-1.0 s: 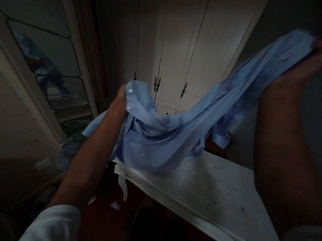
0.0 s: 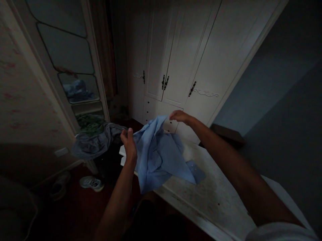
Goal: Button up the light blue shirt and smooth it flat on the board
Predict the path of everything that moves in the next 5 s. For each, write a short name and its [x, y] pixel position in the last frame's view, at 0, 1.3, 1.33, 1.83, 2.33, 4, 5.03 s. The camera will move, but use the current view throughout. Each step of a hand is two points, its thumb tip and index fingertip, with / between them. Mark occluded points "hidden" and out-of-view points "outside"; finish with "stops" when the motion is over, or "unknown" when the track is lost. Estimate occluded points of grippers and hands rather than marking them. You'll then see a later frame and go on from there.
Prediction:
light blue button-up shirt: [160, 154] [163, 141] [163, 141] [158, 142] [158, 142] [157, 146] [200, 179]
left hand: [132, 130]/[129, 128] [158, 140]/[160, 135] [158, 141]/[160, 135] [188, 171]/[188, 170] [184, 167]/[183, 166] [159, 129]/[155, 133] [225, 163]/[227, 149]

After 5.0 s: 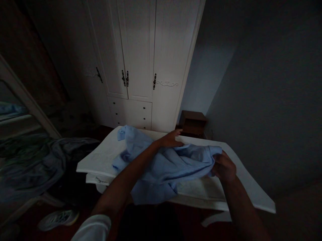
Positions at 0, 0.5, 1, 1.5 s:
light blue button-up shirt: [164, 166] [187, 171] [180, 160] [178, 163]
left hand: [183, 143]/[184, 131] [184, 136]/[183, 135] [169, 107]/[166, 110] [167, 116]/[165, 112]
right hand: [211, 156]/[212, 160] [235, 134]/[236, 139] [220, 128]/[220, 128] [212, 116]/[211, 118]

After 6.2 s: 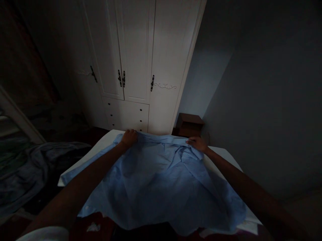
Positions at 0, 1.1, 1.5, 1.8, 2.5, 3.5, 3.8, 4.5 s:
light blue button-up shirt: [161, 179] [162, 181] [162, 181] [159, 172] [165, 181] [159, 180] [161, 179] [154, 181]
left hand: [135, 137]/[137, 138] [145, 141]/[149, 139] [143, 139]/[144, 140] [145, 117]/[143, 120] [153, 134]/[150, 136] [119, 178]/[116, 189] [137, 198]/[137, 199] [120, 181]/[120, 177]

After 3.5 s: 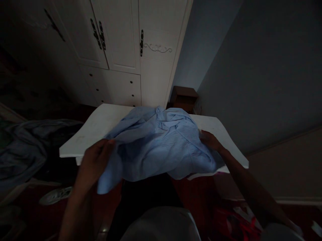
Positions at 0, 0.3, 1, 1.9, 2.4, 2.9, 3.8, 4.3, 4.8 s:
light blue button-up shirt: [158, 144] [159, 146] [153, 145] [151, 146] [151, 152] [153, 144] [153, 145] [155, 143] [154, 142]
left hand: [120, 144]/[119, 154] [140, 159]/[140, 160] [121, 149]/[120, 145] [129, 175]/[125, 172] [104, 178]/[106, 176] [110, 169]/[110, 169] [117, 126]/[113, 124] [133, 115]/[130, 113] [120, 101]/[117, 100]

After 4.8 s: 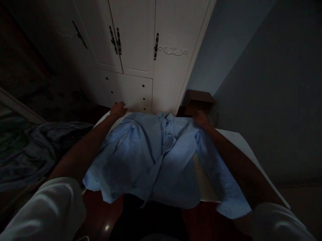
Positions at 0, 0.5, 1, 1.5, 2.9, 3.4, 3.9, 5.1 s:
light blue button-up shirt: [160, 157] [156, 159] [158, 159] hidden [157, 168] [158, 169] [157, 171] [158, 169]
left hand: [128, 109]/[126, 107] [167, 141]/[164, 140] [158, 142]/[155, 136] unknown
right hand: [194, 117]/[194, 114] [183, 154]/[186, 154] [186, 166]/[191, 166] [187, 167]/[190, 165] [207, 186]/[207, 182] [205, 213]/[204, 204] [208, 210]/[206, 196] [215, 218]/[218, 215]

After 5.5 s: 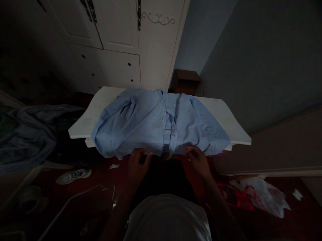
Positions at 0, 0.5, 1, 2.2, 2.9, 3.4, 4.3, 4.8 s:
light blue button-up shirt: [161, 124] [161, 127] [163, 133] [163, 131] [167, 131] [168, 130] [165, 130] [164, 130]
left hand: [148, 153]/[144, 150] [160, 149]/[159, 152] [162, 153]/[160, 152] [165, 151]/[164, 149] [168, 152]/[170, 151] [171, 152]/[170, 151] [169, 150]/[169, 149] [173, 151]/[168, 147]
right hand: [187, 150]/[186, 150] [174, 154]/[174, 156] [168, 154]/[167, 152] [169, 151]/[167, 147] [173, 153]/[172, 145] [173, 152]/[175, 143] [175, 151]/[177, 139] [171, 150]/[175, 137]

